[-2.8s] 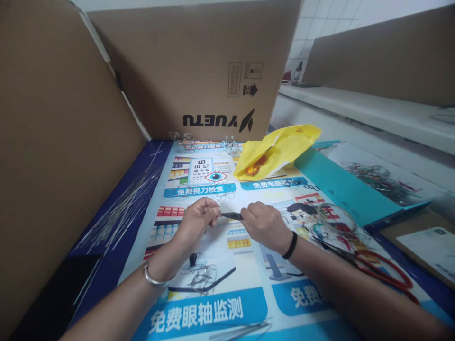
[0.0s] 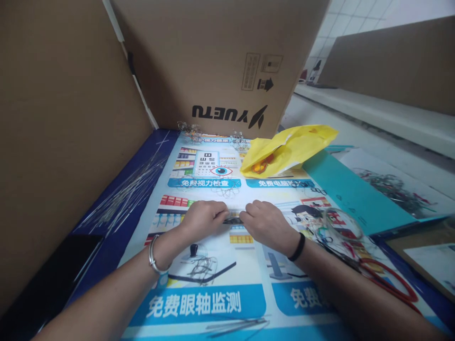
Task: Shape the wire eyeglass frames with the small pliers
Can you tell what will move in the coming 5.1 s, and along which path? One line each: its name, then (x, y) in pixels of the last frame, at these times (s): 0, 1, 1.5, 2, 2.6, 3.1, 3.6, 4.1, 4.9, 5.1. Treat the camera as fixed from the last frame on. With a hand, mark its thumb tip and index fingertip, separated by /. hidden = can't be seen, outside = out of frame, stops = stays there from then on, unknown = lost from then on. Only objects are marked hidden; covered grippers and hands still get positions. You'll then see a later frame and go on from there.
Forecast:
small thin wire piece: (229, 215) (224, 202) (227, 209) (230, 212) (226, 210) (227, 212) (227, 213) (227, 211) stops
left hand: (226, 213)/(225, 222) (224, 198)/(224, 202) (228, 203)/(223, 209) (229, 205)/(223, 212) (227, 204)/(222, 212) (228, 207)/(221, 215) (228, 210)/(223, 217) (229, 207)/(225, 213) (226, 203)/(228, 209) (226, 204)/(228, 208)
right hand: (246, 219)/(247, 222) (233, 225)/(243, 230) (239, 222)/(244, 221) (243, 220)/(247, 223) (240, 221)/(246, 218) (243, 221)/(246, 220) (248, 216)/(247, 222) (249, 215)/(249, 220) (239, 225)/(243, 225) (238, 228)/(244, 229)

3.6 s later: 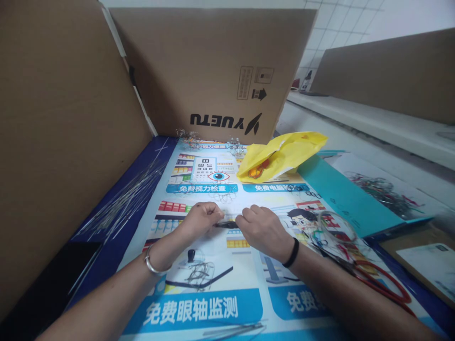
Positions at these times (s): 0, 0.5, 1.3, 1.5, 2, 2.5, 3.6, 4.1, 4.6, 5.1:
small pliers with yellow handles: (231, 224) (233, 222) (235, 223) (235, 224) (236, 224) (237, 221) (234, 219) (246, 207) (255, 198) (255, 198)
left hand: (225, 214)/(219, 221) (225, 211)/(221, 218) (223, 208)/(224, 214) (222, 208)/(224, 213) (221, 209)/(225, 211) (220, 208)/(223, 210) (227, 219)/(231, 225) (216, 210)/(222, 210) (221, 197)/(222, 198) (224, 188)/(224, 193)
right hand: (244, 220)/(243, 226) (245, 219)/(245, 224) (236, 230)/(239, 229) (234, 233)/(241, 233) (235, 233)/(245, 236) (236, 227)/(242, 228) (232, 224)/(241, 230) (240, 214)/(244, 219) (247, 206)/(249, 210) (247, 206)/(249, 210)

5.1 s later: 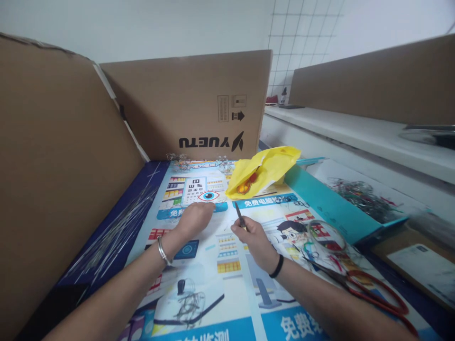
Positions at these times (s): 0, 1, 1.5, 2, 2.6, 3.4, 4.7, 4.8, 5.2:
small pliers with yellow handles: (240, 217) (243, 215) (241, 218) (240, 216) (236, 222) (233, 226) (237, 223) stops
looped silver wire frame: (219, 217) (213, 237) (214, 245) (215, 245) (211, 248) (208, 258) (219, 262) stops
left hand: (211, 209)/(213, 213) (196, 234)/(197, 235) (193, 239)/(191, 246) (205, 233)/(209, 226) (199, 231)/(204, 229) (200, 236)/(204, 237) (214, 244)/(211, 241) (214, 245)/(211, 242) (214, 251)/(212, 241)
right hand: (232, 226)/(236, 230) (234, 225)/(238, 228) (233, 227)/(236, 230) (232, 228)/(235, 231) (228, 233)/(231, 236) stops

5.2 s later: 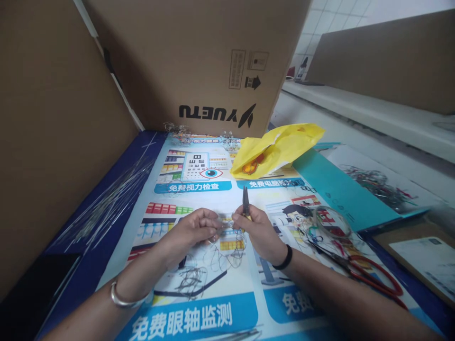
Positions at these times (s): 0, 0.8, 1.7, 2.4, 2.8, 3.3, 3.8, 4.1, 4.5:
small pliers with yellow handles: (246, 203) (248, 202) (251, 201) (248, 202) (247, 203) (242, 211) (234, 223) (231, 227) (227, 232)
looped silver wire frame: (227, 242) (227, 243) (230, 244) (230, 246) (230, 245) (228, 246) (226, 249) stops
left hand: (220, 230)/(217, 220) (218, 226)/(216, 217) (222, 232)/(221, 221) (224, 232)/(224, 218) (224, 233)/(223, 220) (224, 233)/(222, 221) (225, 237)/(224, 227) stops
right hand: (233, 215)/(237, 217) (236, 214)/(239, 217) (238, 212)/(241, 214) (235, 214)/(238, 217) (234, 214)/(237, 217) (235, 218)/(239, 223) (235, 223)/(232, 224) (235, 225)/(232, 225) (238, 227)/(231, 229)

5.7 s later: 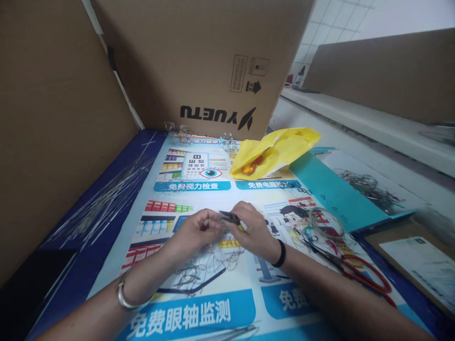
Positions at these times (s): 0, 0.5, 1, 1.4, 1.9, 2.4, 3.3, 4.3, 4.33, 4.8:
small pliers with yellow handles: (232, 218) (236, 216) (236, 222) (233, 224) (232, 224) (232, 224) (232, 225) stops
left hand: (224, 232)/(224, 223) (222, 226)/(219, 219) (218, 221)/(213, 213) (218, 226)/(214, 215) (217, 228)/(215, 218) (217, 228)/(215, 218) (219, 228)/(215, 221) stops
right hand: (230, 221)/(232, 224) (233, 222)/(230, 215) (247, 223)/(247, 225) (244, 222)/(244, 225) (245, 220)/(244, 223) (245, 220)/(243, 223) (245, 224)/(243, 226) (244, 227)/(242, 228) stops

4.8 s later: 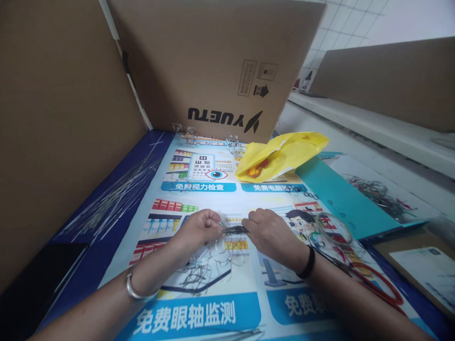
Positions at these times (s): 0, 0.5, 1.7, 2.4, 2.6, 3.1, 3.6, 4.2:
small pliers with yellow handles: (237, 229) (239, 229) (237, 230) (239, 229) (238, 230) (237, 231) (238, 230) (245, 222)
looped silver wire frame: (226, 247) (227, 248) (226, 249) (225, 248) (225, 249) (224, 249) (222, 250) (216, 245)
right hand: (250, 228)/(249, 232) (244, 233)/(247, 233) (250, 228)/(249, 231) (248, 231)/(247, 232) (247, 233)/(247, 232) (250, 232)/(248, 234) (251, 229)/(250, 233) (251, 226)/(249, 222)

